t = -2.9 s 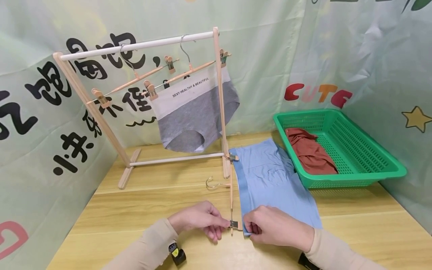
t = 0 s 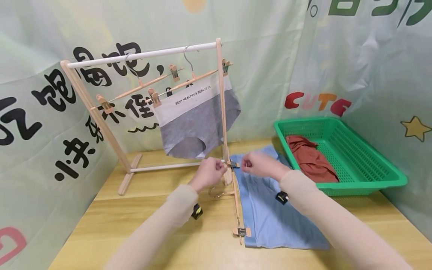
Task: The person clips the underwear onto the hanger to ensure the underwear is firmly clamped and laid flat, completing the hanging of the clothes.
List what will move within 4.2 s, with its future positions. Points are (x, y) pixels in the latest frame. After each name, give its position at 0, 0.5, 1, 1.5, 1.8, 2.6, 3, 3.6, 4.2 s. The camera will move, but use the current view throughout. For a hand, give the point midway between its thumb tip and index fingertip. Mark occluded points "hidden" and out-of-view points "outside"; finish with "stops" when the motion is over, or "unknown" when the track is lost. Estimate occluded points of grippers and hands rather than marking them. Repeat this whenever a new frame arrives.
blue boxer shorts: (273, 204) (265, 196) (264, 193) (270, 195) (275, 196) stops
left hand: (229, 174) (230, 165) (232, 165) (229, 160) (229, 155) (228, 156) (227, 154) (230, 153) (232, 153)
right hand: (246, 173) (240, 155) (238, 159) (242, 152) (243, 148) (242, 144) (241, 143) (239, 142) (237, 142)

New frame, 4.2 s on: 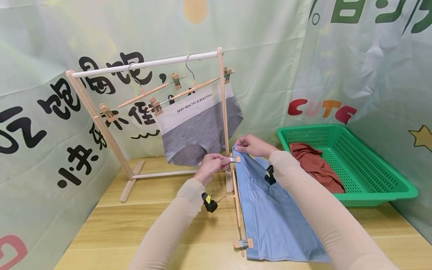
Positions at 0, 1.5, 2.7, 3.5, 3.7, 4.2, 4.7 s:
blue boxer shorts: (273, 210) (274, 216) (278, 207) (235, 183) (223, 182) (202, 180) (181, 176)
wooden clip hanger: (237, 197) (236, 207) (239, 189) (221, 155) (212, 154) (191, 153) (165, 147)
left hand: (234, 160) (230, 188) (242, 209) (212, 172) (202, 167) (178, 162) (152, 156)
right hand: (239, 150) (256, 171) (262, 149) (259, 122) (257, 119) (246, 111) (236, 107)

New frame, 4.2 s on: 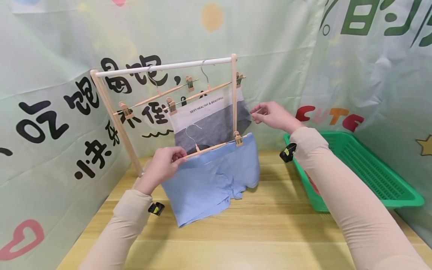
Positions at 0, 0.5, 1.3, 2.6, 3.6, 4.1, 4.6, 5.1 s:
blue boxer shorts: (211, 178) (192, 173) (154, 171) (114, 165) (143, 143) (157, 137) (160, 139) (162, 139)
wooden clip hanger: (201, 152) (177, 145) (140, 142) (104, 133) (147, 99) (167, 91) (177, 89) (180, 93)
left hand: (189, 160) (164, 153) (124, 148) (85, 139) (133, 102) (153, 93) (163, 92) (169, 98)
right hand: (255, 114) (246, 111) (241, 111) (238, 111) stops

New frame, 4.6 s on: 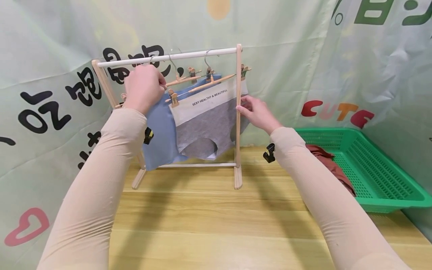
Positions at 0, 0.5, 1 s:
left hand: (165, 84) (171, 90) unknown

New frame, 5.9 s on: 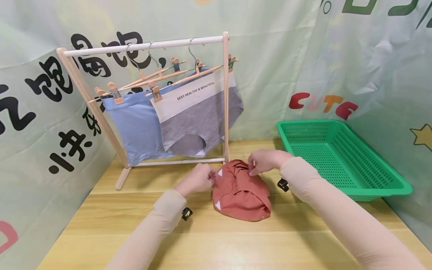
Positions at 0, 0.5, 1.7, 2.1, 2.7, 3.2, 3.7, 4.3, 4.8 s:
rust-red briefs with white waistband: (241, 191) (241, 190) (224, 189) (224, 179) (223, 183) (217, 182) stops
left hand: (216, 183) (222, 181) (204, 173) (248, 204) (216, 191) (195, 187) (195, 189) (198, 186) (200, 185)
right hand: (255, 174) (254, 166) (250, 164) (257, 171) (251, 179) (253, 178) (253, 178) (253, 179) (252, 181)

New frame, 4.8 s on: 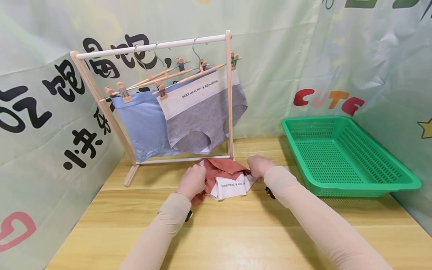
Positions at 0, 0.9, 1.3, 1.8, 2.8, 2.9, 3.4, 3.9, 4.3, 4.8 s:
rust-red briefs with white waistband: (223, 178) (252, 189) (261, 180) (261, 179) (269, 179) (268, 178) (267, 180) (269, 178) (264, 185) (260, 193)
left hand: (205, 182) (239, 159) (252, 146) (247, 175) (250, 168) (250, 169) (245, 185) (242, 168) (234, 157) (252, 169)
right hand: (257, 178) (282, 198) (286, 202) (277, 197) unknown

